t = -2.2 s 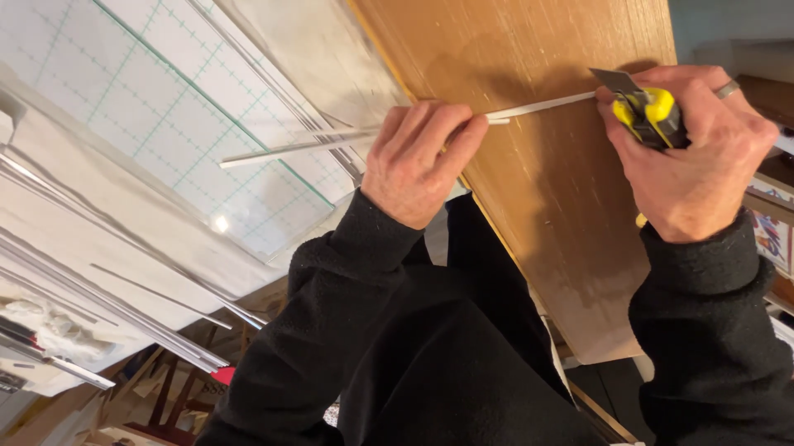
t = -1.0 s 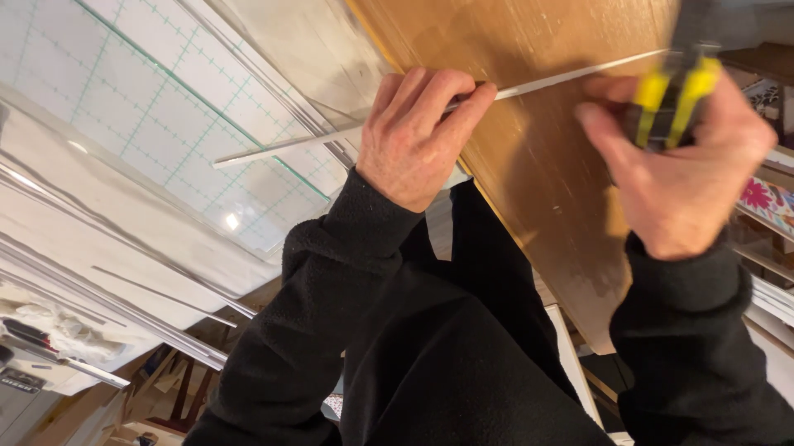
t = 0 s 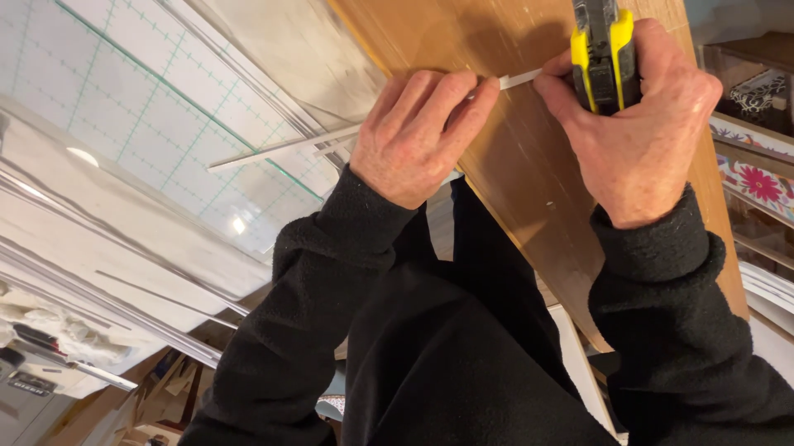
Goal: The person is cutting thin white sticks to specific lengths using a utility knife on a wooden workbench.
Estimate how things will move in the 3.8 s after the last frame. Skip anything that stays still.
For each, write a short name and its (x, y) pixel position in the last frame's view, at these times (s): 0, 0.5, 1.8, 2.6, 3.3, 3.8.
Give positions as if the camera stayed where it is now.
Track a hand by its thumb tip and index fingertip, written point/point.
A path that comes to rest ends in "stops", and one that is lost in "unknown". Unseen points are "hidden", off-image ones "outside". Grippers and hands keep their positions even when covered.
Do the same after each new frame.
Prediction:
yellow and black utility knife: (603, 56) (603, 54) (533, 167) (520, 165) stops
left hand: (455, 111)/(483, 78) (469, 116)/(494, 85) (474, 119)/(492, 88) (478, 117)/(494, 87) (476, 124)/(493, 94) (474, 124)/(488, 91)
right hand: (555, 80)/(583, 67) (557, 86)/(582, 71) (518, 198)/(550, 137) (512, 197)/(529, 134) stops

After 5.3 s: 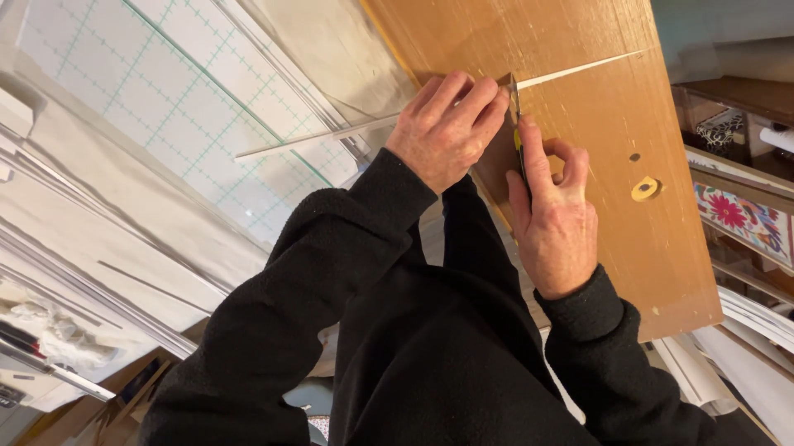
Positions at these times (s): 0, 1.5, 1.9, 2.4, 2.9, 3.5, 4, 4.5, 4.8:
yellow and black utility knife: (520, 146) (518, 145) (517, 150) (515, 162) (519, 149) (516, 159) (576, 149) (563, 63) (617, 157)
short thin white stick: hidden hidden hidden hidden hidden hidden (424, 118) (417, 124) (426, 398)
thin white stick: (376, 123) (376, 122) (377, 125) (375, 123) (375, 123) (375, 125) (370, 130) (358, 137) (289, 276)
left hand: (483, 117)/(496, 89) (483, 117)/(494, 88) (486, 110)/(494, 91) (483, 115)/(497, 90) (484, 116)/(493, 93) (486, 116)/(499, 88) (477, 111)/(498, 90) (486, 112)/(501, 96) (501, 439)/outside
right hand: (512, 177)/(529, 118) (512, 179)/(531, 119) (511, 182)/(527, 125) (510, 198)/(529, 144) (512, 182)/(531, 126) (509, 191)/(528, 136) (552, 168)/(593, 122) (551, 87)/(588, 38) (577, 164)/(623, 145)

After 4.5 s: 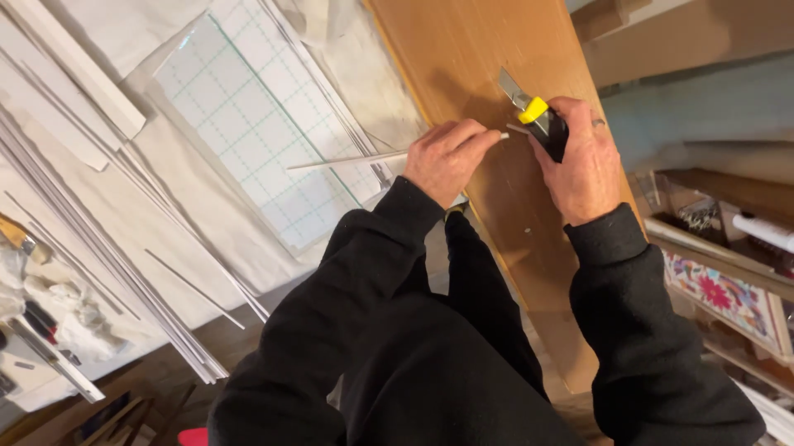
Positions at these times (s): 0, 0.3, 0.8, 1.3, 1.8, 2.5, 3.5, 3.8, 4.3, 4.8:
yellow and black utility knife: (541, 121) (576, 185) (406, 342) (332, 383) (462, 175) (267, 307) (220, 248) (258, 261) (347, 250) (567, 269)
short thin white stick: (434, 152) (424, 312) outside outside outside (187, 440) (113, 324) (158, 257) (195, 260) (255, 264)
thin white stick: (391, 155) (347, 209) (351, 198) (355, 191) (357, 186) (187, 385) (96, 302) (105, 303) stops
long thin white stick: (124, 173) (124, 173) (124, 173) (124, 173) (124, 173) (124, 173) (124, 173) (127, 212) (81, 220) (355, 201)
left hand: (485, 148)/(495, 138) (476, 352)/(512, 345) outside outside (298, 429)/(289, 417) (212, 402)/(174, 401) (116, 304)/(102, 303) (165, 203)/(162, 206) (120, 212)/(123, 218) (323, 234)/(310, 242)
right hand: (533, 138)/(557, 106) (548, 189)/(580, 177) (418, 348)/(400, 333) (347, 381)/(323, 377) (460, 182)/(476, 158) (275, 295)/(246, 301) (214, 254)/(214, 236) (248, 264)/(253, 245) (332, 255)/(344, 233) (531, 249)/(557, 242)

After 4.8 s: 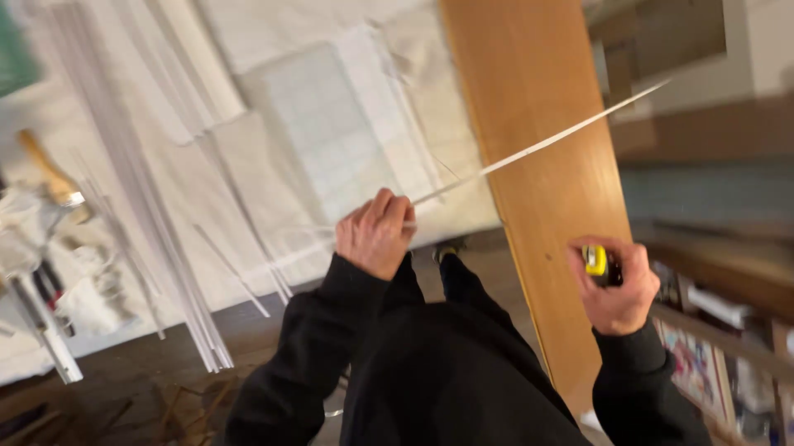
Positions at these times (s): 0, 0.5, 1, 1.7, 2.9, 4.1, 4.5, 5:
yellow and black utility knife: (598, 263) (592, 262) (566, 235) (585, 208) (574, 233) (583, 236) (586, 213) (573, 143)
short thin white stick: (347, 228) (388, 193) (383, 179) (419, 170) (481, 191) (494, 169) stops
long thin white stick: (459, 182) (475, 182) (478, 169) (485, 157) (499, 164) stops
left hand: (406, 213)/(398, 217) (442, 195)/(438, 193) (434, 181)/(432, 181) (467, 164)/(468, 159) (506, 202)/(498, 169) (526, 170)/(534, 157) stops
right hand: (569, 247)/(593, 241) (584, 261)/(590, 240) (567, 241)/(568, 217) (586, 212)/(589, 187) (582, 234)/(576, 208) (579, 250)/(580, 222) (569, 220)/(586, 199) (560, 152)/(578, 131)

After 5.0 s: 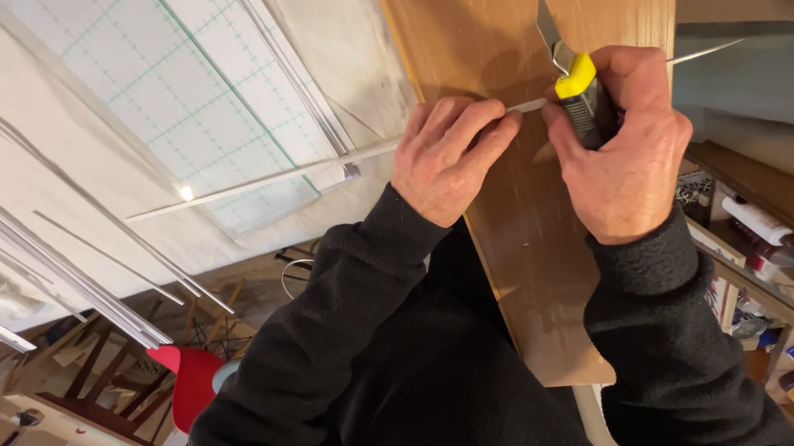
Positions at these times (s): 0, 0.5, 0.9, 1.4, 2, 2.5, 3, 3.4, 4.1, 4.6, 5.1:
yellow and black utility knife: (581, 93) (582, 92) (583, 92) (572, 195) (545, 173) (537, 168) (540, 177) (556, 177) (537, 167) (538, 174) (546, 177)
right hand: (553, 107)/(593, 68) (557, 109)/(597, 68) (556, 108)/(598, 65) (543, 207)/(586, 138) (541, 197)/(555, 141) (537, 195)/(545, 142) (537, 207)/(541, 158) (559, 197)/(574, 145) (538, 195)/(545, 142) (537, 209)/(547, 154) (545, 202)/(555, 152)

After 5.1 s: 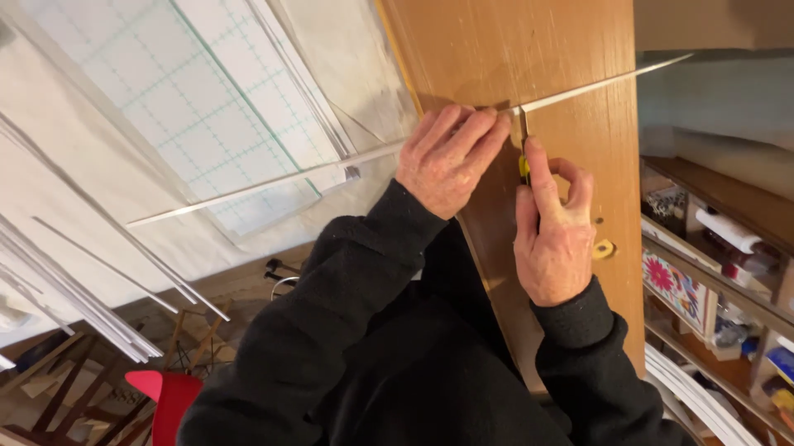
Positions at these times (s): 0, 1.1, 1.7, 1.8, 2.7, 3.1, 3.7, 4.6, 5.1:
yellow and black utility knife: (525, 165) (516, 165) (519, 155) (516, 159) (515, 187) (598, 165) (609, 98) (669, 232) (486, 248)
short thin white stick: (428, 141) (426, 139) (428, 137) (427, 141) (423, 139) (418, 125) (350, 69) stops
long thin white stick: (413, 144) (411, 140) (414, 139) (413, 141) (406, 139) (344, 154) (344, 154) (313, 163) outside
thin white stick offcut: hidden hidden hidden hidden hidden (595, 88) (557, 98) (604, 195) (449, 214)
left hand: (484, 141)/(502, 111) (483, 142)/(502, 105) (482, 141)/(499, 109) (482, 141)/(499, 108) (480, 141)/(499, 101) (458, 116)/(464, 90) (316, 124)/(316, 95) (301, 157)/(297, 150) (1, 312)/outside
right hand: (525, 189)/(532, 141) (518, 194)/(524, 144) (519, 184)/(526, 132) (518, 185)/(525, 132) (517, 203)/(529, 152) (555, 171)/(602, 137) (579, 113)/(613, 88) (607, 235)/(628, 225) (440, 244)/(461, 230)

